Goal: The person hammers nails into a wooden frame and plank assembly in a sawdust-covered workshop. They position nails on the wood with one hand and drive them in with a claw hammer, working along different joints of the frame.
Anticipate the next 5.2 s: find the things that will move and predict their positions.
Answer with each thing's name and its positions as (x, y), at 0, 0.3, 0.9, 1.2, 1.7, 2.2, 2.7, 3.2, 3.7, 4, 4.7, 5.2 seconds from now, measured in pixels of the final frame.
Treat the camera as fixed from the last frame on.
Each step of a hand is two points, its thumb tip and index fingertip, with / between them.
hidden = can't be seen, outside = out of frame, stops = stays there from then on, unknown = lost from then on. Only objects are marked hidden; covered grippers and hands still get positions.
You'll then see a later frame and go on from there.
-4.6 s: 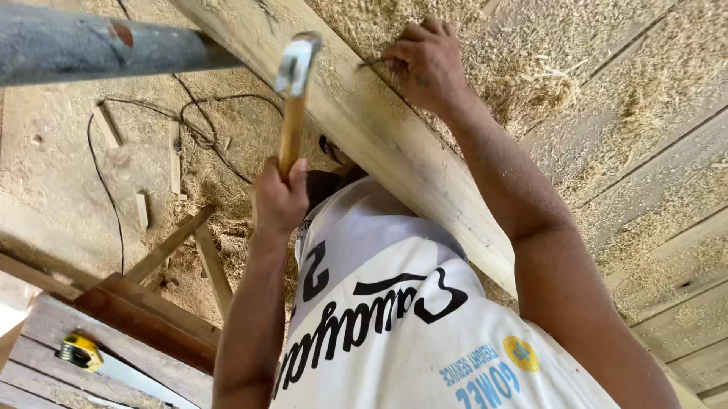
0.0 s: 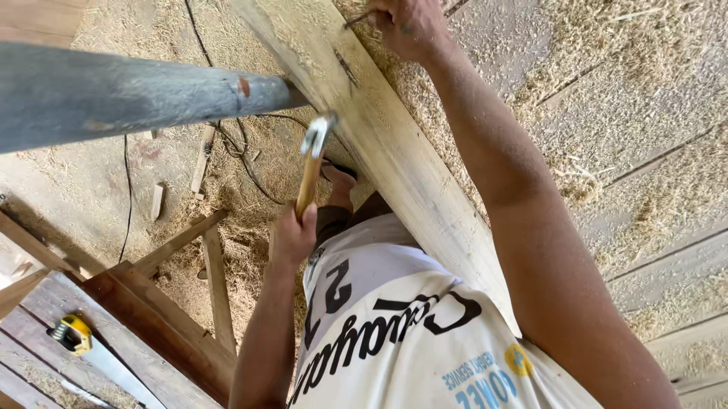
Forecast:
claw hammer with wooden handle: (308, 180) (285, 207) (203, 220) (178, 201) (121, 79) outside outside outside outside outside outside outside
long metal nail: hidden (356, 99) (331, 48) (317, 20) outside outside outside outside outside outside outside outside
left hand: (310, 205)/(306, 211) (286, 233)/(283, 249) (198, 237)/(207, 242) (184, 203)/(189, 224) (137, 109)/(146, 126) outside outside outside outside outside outside outside

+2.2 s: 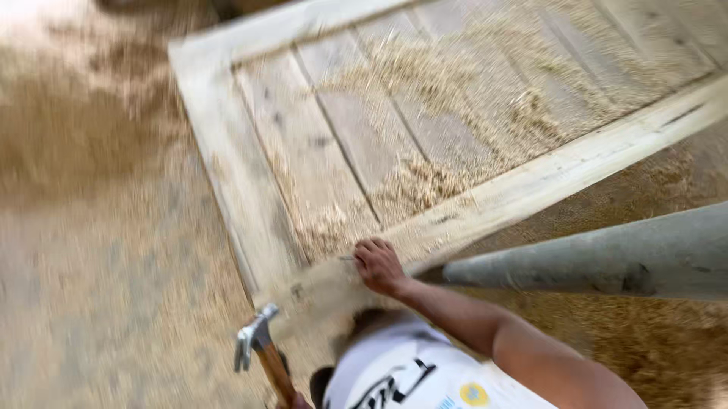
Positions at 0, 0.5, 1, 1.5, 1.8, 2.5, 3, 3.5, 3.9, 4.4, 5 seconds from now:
claw hammer with wooden handle: (271, 364) (273, 272) (270, 266) (288, 263) (195, 221) (300, 276) (235, 297) (248, 285) (253, 280) (239, 284) (245, 282)
long metal nail: (348, 258) (346, 275) (377, 288) (361, 277) (360, 277) (355, 275) (362, 269) hidden hidden hidden (302, 309)
left hand: (297, 373)/(303, 382) (262, 300)/(254, 305) (262, 285)/(259, 282) (270, 287)/(267, 282) (253, 271)/(261, 264) (282, 293)/(278, 286) (223, 319)/(218, 311) (232, 306)/(227, 302) (234, 300)/(230, 295) (222, 307)/(218, 298) (218, 299)/(219, 292)
right hand: (356, 263)/(357, 257) (353, 285)/(356, 283) (377, 298)/(381, 295) (365, 287)/(366, 286) (363, 289)/(364, 287) (360, 286)/(361, 285) (366, 280)/(363, 283) (279, 340)/(285, 331) (277, 336)/(288, 319) (248, 342)/(245, 330) (301, 323)/(302, 322)

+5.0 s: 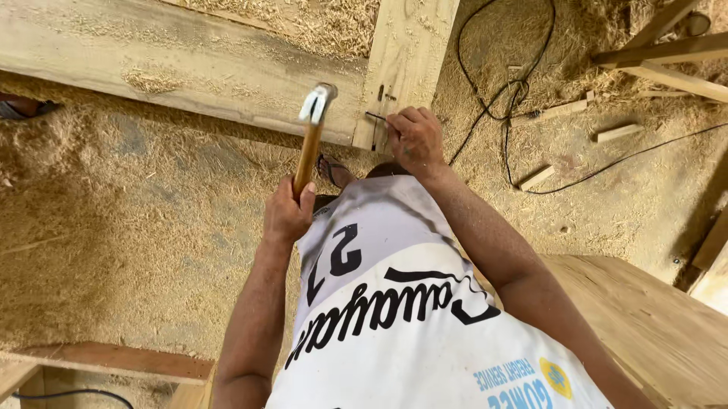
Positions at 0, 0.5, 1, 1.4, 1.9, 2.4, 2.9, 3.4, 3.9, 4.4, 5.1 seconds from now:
claw hammer with wooden handle: (308, 153) (338, 158) (301, 134) (290, 159) (291, 159) (292, 218) (310, 156) (286, 140) (283, 147) (325, 161) (318, 132)
long metal nail: (377, 116) (390, 114) (378, 113) (376, 108) (382, 94) (379, 93) (379, 91) (355, 105) (391, 95) stops
left hand: (310, 186)/(301, 183) (334, 183)/(324, 180) (309, 167)/(304, 172) (299, 181)/(294, 185) (304, 182)/(300, 191) (329, 189)/(328, 186) (328, 183)/(323, 169) (296, 166)/(289, 175) (297, 171)/(290, 179) (337, 178)/(333, 169) (321, 166)/(312, 175)
right hand: (389, 125)/(389, 123) (396, 118)/(397, 118) (392, 121)/(390, 121) (390, 111)/(389, 117) (396, 99)/(396, 102) (394, 99)/(395, 104) (396, 99)/(393, 101) (380, 112)/(377, 116) (405, 103)/(405, 105) stops

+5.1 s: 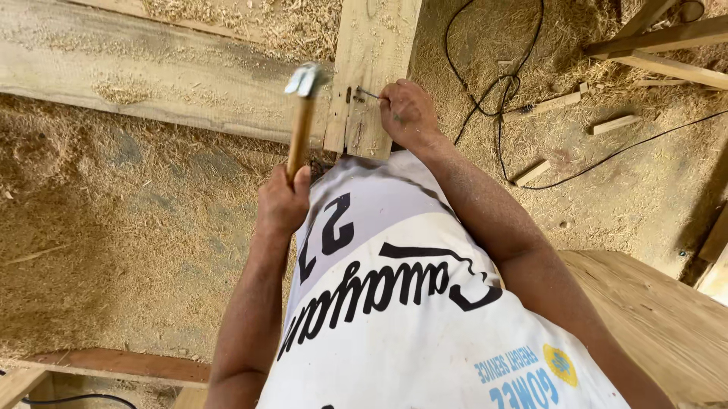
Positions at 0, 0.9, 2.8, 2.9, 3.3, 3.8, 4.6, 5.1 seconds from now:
claw hammer with wooden handle: (299, 136) (281, 148) (276, 141) (283, 143) (251, 230) (201, 247) (131, 271) outside
long metal nail: (370, 94) (368, 122) hidden hidden hidden hidden (114, 48) outside
left hand: (304, 170)/(296, 179) (290, 177)/(286, 187) (286, 164)/(288, 174) (292, 170)/(293, 178) (268, 241)/(266, 253) (222, 273)/(230, 282) (144, 282)/(152, 289) outside
right hand: (382, 100)/(382, 104) (385, 130)/(385, 131) (422, 6)/(423, 12) (416, 1)/(413, 1) (335, 199)/(324, 186) (337, 100)/(333, 97) (135, 54)/(129, 52) outside

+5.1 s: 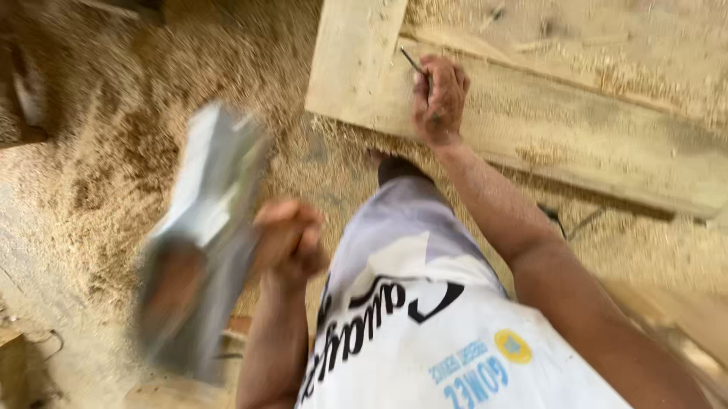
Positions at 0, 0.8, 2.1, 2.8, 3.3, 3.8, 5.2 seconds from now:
claw hammer with wooden handle: (233, 244) (303, 146) (127, 72) (314, 108) (301, 140) (306, 154) (323, 122)
long metal nail: (412, 61) (398, 31) (383, 76) (382, 76) (410, 78) (392, 101) (392, 99)
left hand: (324, 206)/(318, 209) (289, 172)/(277, 165) (215, 149)/(226, 146) (300, 152)/(287, 148) (295, 176)/(286, 174) (304, 183)/(299, 178) (318, 155)/(307, 156)
right hand: (418, 72)/(422, 70) (412, 40)/(412, 39) (397, 83)/(399, 88) (401, 84)/(401, 89) (422, 85)/(423, 89) (408, 105)/(409, 109) (408, 104)/(407, 107)

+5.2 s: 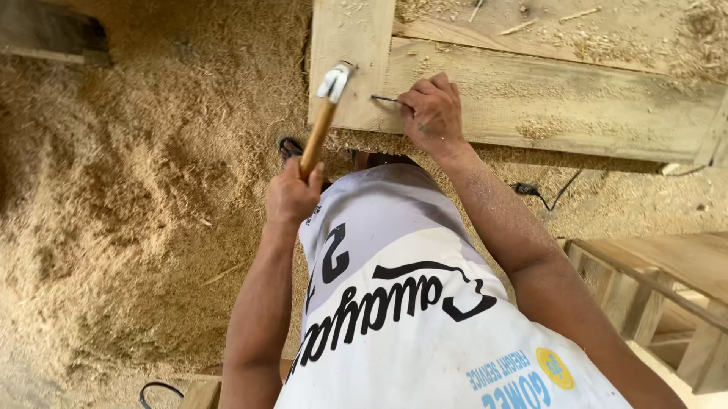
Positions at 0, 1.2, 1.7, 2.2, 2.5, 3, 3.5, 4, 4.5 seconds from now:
claw hammer with wooden handle: (317, 134) (310, 167) (338, 159) (318, 156) (302, 156) (291, 146) (327, 119) (311, 125) (272, 143)
long metal nail: (386, 99) (379, 103) (383, 106) (372, 106) (376, 96) (381, 80) (374, 83) (372, 87) (387, 100)
left hand: (319, 168)/(306, 172) (318, 200)/(308, 202) (343, 192)/(329, 186) (319, 190)/(311, 192) (314, 190)/(304, 196) (300, 182)/(290, 193) (320, 162)/(304, 165) (305, 167)/(293, 170) (269, 175)/(255, 175)
right hand: (403, 101)/(401, 104) (398, 106)/(397, 106) (395, 111)/(394, 112) (389, 111)/(390, 110) (377, 128)/(381, 129) (399, 82)/(399, 87) (393, 92)/(391, 91) (394, 90)/(395, 95) (393, 108)/(396, 101)

